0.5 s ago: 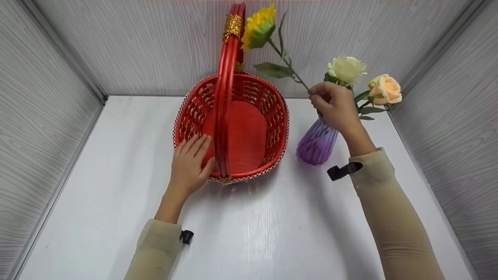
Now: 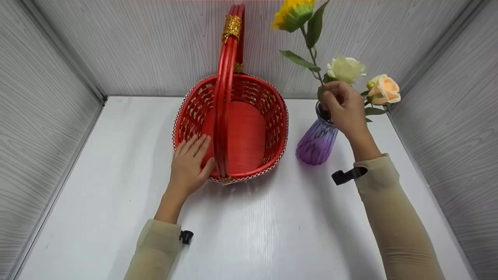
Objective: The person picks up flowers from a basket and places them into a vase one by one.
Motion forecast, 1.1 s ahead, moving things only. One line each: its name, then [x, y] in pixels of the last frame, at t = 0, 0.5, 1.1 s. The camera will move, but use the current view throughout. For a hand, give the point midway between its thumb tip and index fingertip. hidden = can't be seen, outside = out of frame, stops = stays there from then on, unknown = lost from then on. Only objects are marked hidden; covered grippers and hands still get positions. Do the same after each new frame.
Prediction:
yellow sunflower with green stem: [305, 37] [314, 45] [325, 52]
right hand: [320, 88] [324, 92] [326, 97]

